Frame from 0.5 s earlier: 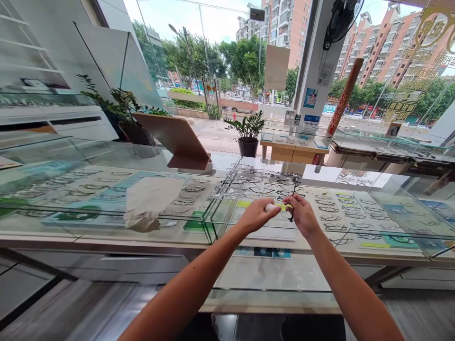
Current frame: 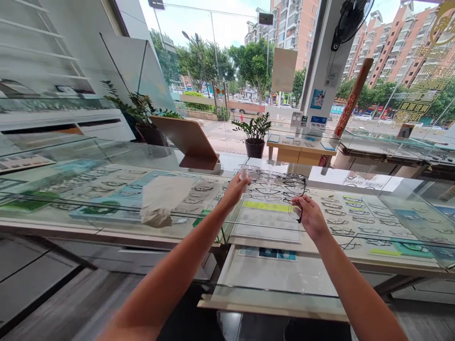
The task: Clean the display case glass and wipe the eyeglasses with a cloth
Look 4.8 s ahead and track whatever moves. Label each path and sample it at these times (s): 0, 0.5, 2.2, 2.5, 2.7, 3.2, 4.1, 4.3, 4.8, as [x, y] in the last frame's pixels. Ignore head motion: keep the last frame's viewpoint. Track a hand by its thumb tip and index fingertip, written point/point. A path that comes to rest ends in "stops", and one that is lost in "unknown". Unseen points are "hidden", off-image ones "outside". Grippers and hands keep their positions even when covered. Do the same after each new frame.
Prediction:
small white spray bottle: [244, 176] hidden hidden [187, 182] stops
black-framed eyeglasses: [296, 190] [309, 189] [330, 205] hidden hidden hidden hidden hidden hidden
beige cleaning cloth: [164, 199] [164, 199] hidden [252, 199] [262, 205] [272, 249] [273, 187] [282, 193] [270, 176]
right hand: [298, 197]/[298, 200] [311, 192]/[311, 194] [325, 203]/[330, 208] [294, 205]/[293, 210] [273, 207]/[268, 204] [290, 197]/[291, 190] [300, 173]/[312, 181] [304, 167]/[307, 170] [307, 163]/[305, 162]

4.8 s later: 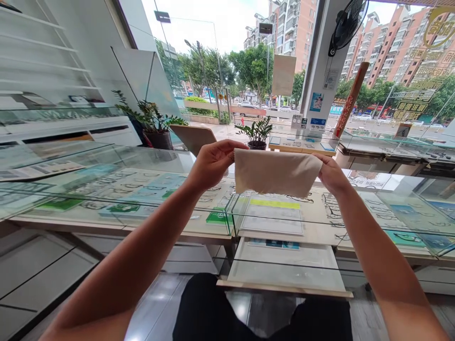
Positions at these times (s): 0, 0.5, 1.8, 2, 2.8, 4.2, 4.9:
beige cleaning cloth: [276, 172] [279, 173] [282, 160] [282, 159] [278, 164] [272, 189] [274, 190]
left hand: [248, 152]/[244, 149] [241, 151]/[246, 153] [233, 126]/[234, 129] [234, 129]/[234, 129] [236, 139]/[236, 136] [244, 174]/[238, 175] [241, 171]/[230, 180]
right hand: [306, 162]/[304, 161] [311, 153]/[305, 157] [326, 129]/[323, 136] [326, 129]/[322, 134] unknown

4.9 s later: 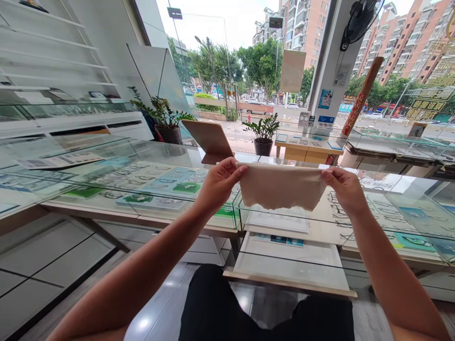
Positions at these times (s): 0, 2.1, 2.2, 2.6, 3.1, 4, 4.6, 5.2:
beige cleaning cloth: [282, 187] [283, 211] [280, 207] [280, 212] [283, 215] [264, 218] [261, 237] [264, 230]
left hand: [250, 166]/[238, 175] [263, 175]/[261, 190] unknown
right hand: [322, 171]/[318, 177] [306, 181]/[307, 198] [304, 192]/[305, 201] [314, 209]/[312, 205] [314, 214]/[316, 219] [286, 219]/[287, 200] [270, 219]/[266, 204] [260, 247]/[260, 250]

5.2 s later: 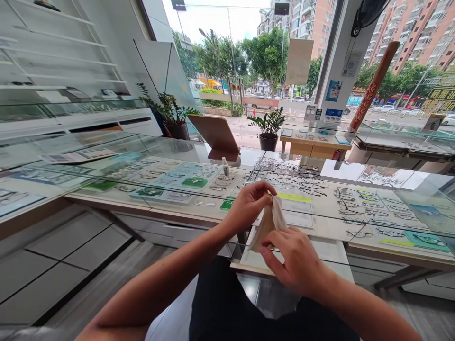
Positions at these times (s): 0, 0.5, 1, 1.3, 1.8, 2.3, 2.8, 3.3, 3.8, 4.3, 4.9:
beige cleaning cloth: [270, 225] [266, 225] [277, 228] [284, 230] [274, 233] [269, 192] [256, 189] [277, 186] [283, 180] [287, 174] [285, 164]
left hand: [270, 197]/[273, 196] [273, 195]/[276, 192] [275, 201]/[276, 198] [279, 212]/[273, 216] [282, 193]/[279, 198] [268, 152]/[262, 157] [251, 145]/[250, 153] [250, 156]/[245, 162] [247, 152]/[242, 160] [251, 153]/[245, 156] [252, 141]/[239, 140]
right hand: [266, 241]/[266, 245] [276, 219]/[277, 226] [291, 209]/[295, 222] [297, 201]/[301, 205] [287, 201]/[288, 201] [276, 221]/[288, 208] [296, 206]/[294, 199] [314, 182]/[314, 188] [314, 169]/[318, 182] [322, 155]/[317, 165] [326, 148]/[324, 155]

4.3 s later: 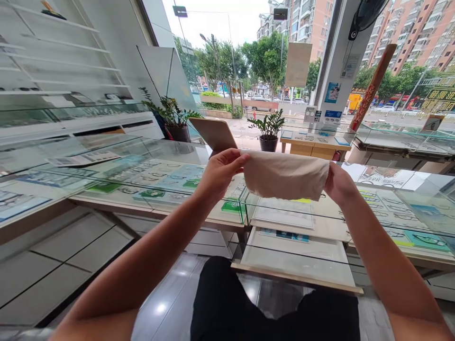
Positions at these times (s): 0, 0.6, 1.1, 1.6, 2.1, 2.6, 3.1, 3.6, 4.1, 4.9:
beige cleaning cloth: [286, 175] [284, 165] [286, 166] [287, 178] [278, 190] [278, 197] [275, 208] [272, 226] [289, 221] [290, 224]
left hand: [251, 154]/[245, 158] [251, 143]/[239, 143] [254, 151]/[239, 148] [254, 166]/[238, 151] [244, 172]/[237, 175] [238, 154]/[240, 150] [261, 157]/[254, 161] [284, 175]/[274, 178] [282, 191]/[276, 189] [295, 206]/[288, 202]
right hand: [320, 156]/[316, 166] [323, 149]/[321, 156] [328, 147]/[323, 153] [332, 155]/[338, 160] [329, 170]/[328, 172] [334, 215]/[324, 218] [307, 249]/[299, 258] [277, 249]/[273, 241] [289, 255]/[286, 262] [282, 201]/[292, 204]

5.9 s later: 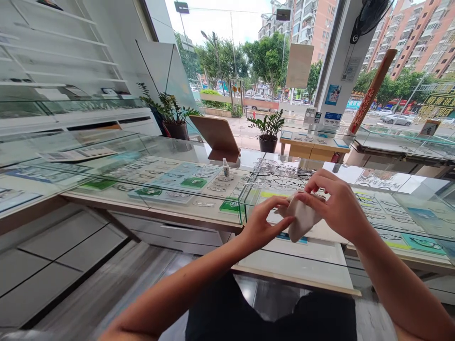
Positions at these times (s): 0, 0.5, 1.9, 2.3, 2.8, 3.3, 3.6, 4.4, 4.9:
beige cleaning cloth: [302, 218] [308, 224] [309, 223] [312, 221] [309, 218] [306, 217] [309, 216] [298, 216] [300, 211]
left hand: [294, 217]/[291, 207] [295, 220]/[290, 222] [292, 217]/[288, 230] [295, 231]/[293, 230] [286, 221]/[287, 224] [282, 218]/[278, 219] [287, 227]/[288, 228] [298, 225]/[290, 213] [282, 210]/[276, 207]
right hand: [297, 190]/[308, 197] [302, 202]/[314, 205] [312, 196]/[320, 201] [314, 197]/[321, 201] [313, 196]/[321, 201] [312, 194]/[320, 199] [313, 193]/[321, 199] [297, 198]/[308, 206] [309, 187]/[317, 196]

